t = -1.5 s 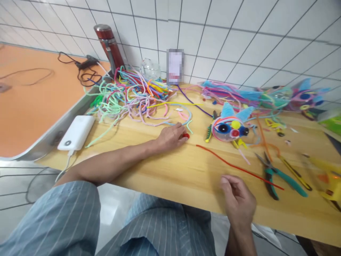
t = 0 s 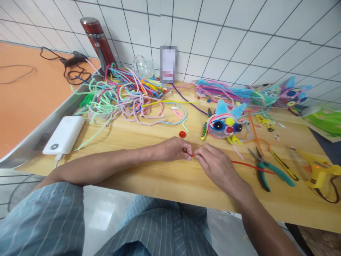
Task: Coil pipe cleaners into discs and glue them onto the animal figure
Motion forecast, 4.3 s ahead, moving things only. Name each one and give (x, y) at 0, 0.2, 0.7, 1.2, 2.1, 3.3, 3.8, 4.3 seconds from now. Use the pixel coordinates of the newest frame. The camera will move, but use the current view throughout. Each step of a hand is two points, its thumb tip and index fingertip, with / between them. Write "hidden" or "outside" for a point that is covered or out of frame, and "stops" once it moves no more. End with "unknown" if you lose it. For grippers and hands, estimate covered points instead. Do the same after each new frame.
red pipe cleaner: (234, 162) (227, 157) (222, 158) (183, 139) (181, 136) (182, 139) (201, 173) (184, 174)
left hand: (191, 159)/(189, 159) (187, 156)/(186, 158) (186, 154)/(185, 155) (190, 142)/(187, 145) (188, 138)/(186, 141) (190, 140)/(187, 143) (189, 144)/(186, 145) (189, 135)/(186, 139)
right hand: (197, 154)/(195, 158) (195, 154)/(193, 158) (194, 153)/(193, 157) (195, 142)/(196, 147) (194, 140)/(193, 144) (193, 142)/(193, 148) (193, 145)/(194, 150) (189, 139)/(190, 145)

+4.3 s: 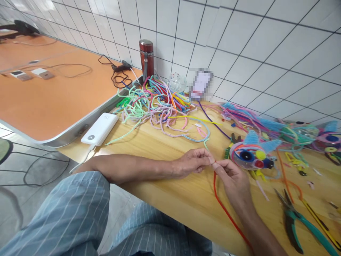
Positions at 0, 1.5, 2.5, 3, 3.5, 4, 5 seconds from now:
red pipe cleaner: (222, 206) (201, 200) (189, 199) (216, 194) (198, 189) (200, 188) (201, 196)
right hand: (214, 163)/(213, 168) (213, 159)/(214, 168) (217, 161)/(218, 168) (214, 164)/(217, 173) (212, 162)/(214, 172) (210, 160)/(211, 170) (214, 159)/(213, 168)

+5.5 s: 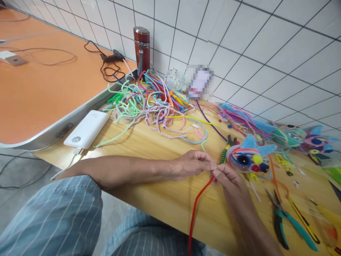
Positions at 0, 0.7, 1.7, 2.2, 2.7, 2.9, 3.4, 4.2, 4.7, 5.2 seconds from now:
red pipe cleaner: (194, 206) (209, 213) (197, 201) (208, 214) (208, 212) (216, 220) (196, 200) (197, 202) (211, 209) (218, 209)
left hand: (219, 168)/(212, 168) (221, 168)/(213, 169) (218, 163)/(210, 165) (223, 172)/(213, 171) (222, 170)/(214, 169) (222, 177)/(216, 174) (224, 162)/(211, 165) (221, 165)/(211, 167) (227, 173)/(216, 171) (226, 172)/(218, 172)
right hand: (213, 169)/(215, 179) (212, 172)/(215, 180) (210, 164)/(209, 171) (213, 172)/(214, 179) (213, 170)/(215, 176) (216, 176)/(216, 182) (213, 165)/(212, 174) (215, 169)/(213, 174) (218, 174)/(219, 182) (218, 174)/(217, 179)

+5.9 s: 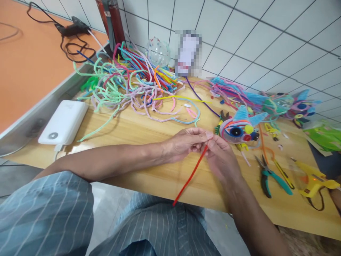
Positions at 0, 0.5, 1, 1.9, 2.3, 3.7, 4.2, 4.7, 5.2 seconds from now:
red pipe cleaner: (192, 174) (227, 192) (199, 179) (216, 186) (217, 188) (219, 190) (208, 181) (213, 185) (212, 179)
left hand: (219, 135)/(207, 143) (218, 148)/(211, 147) (216, 141)/(207, 145) (217, 149)/(212, 148) (218, 150)/(209, 149) (218, 142)/(212, 145) (217, 147)/(210, 148) (216, 146)/(211, 146) (215, 148)/(209, 148)
right hand: (208, 141)/(205, 146) (212, 148)/(216, 157) (209, 143)/(208, 150) (210, 149)/(211, 154) (212, 150)/(213, 157) (211, 144)/(213, 152) (212, 149)/(214, 157) (209, 146)/(213, 153) (210, 149)/(213, 157)

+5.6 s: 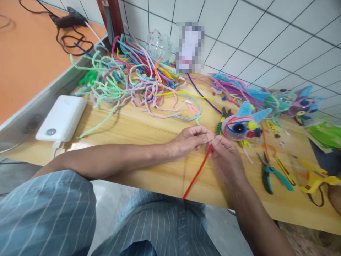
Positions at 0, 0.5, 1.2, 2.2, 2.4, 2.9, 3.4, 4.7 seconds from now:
red pipe cleaner: (199, 169) (217, 174) (208, 170) (227, 180) (230, 192) (210, 170) (219, 179) (221, 182)
left hand: (219, 136)/(210, 140) (219, 143)/(213, 144) (218, 139)/(210, 141) (213, 142)/(208, 142) (211, 142)/(206, 144) (213, 140)/(207, 143) (212, 142)/(206, 145) (213, 144)/(209, 145)
right hand: (212, 139)/(211, 148) (213, 145)/(216, 153) (212, 142)/(213, 145) (212, 143)/(213, 145) (213, 143)/(213, 145) (209, 142)/(210, 143) (212, 144)/(211, 144) (212, 145)/(212, 147)

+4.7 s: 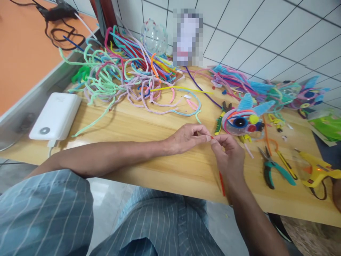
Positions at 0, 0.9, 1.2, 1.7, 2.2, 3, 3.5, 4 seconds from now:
red pipe cleaner: (221, 178) (217, 171) (213, 168) (207, 163) (208, 160) (208, 159) (210, 155) (217, 159)
left hand: (212, 139)/(208, 141) (211, 137)/(207, 139) (210, 137)/(206, 140) (209, 135)/(205, 138) (208, 132)/(205, 138) (207, 133)/(204, 138) (207, 131)/(204, 137) (209, 135)/(204, 139)

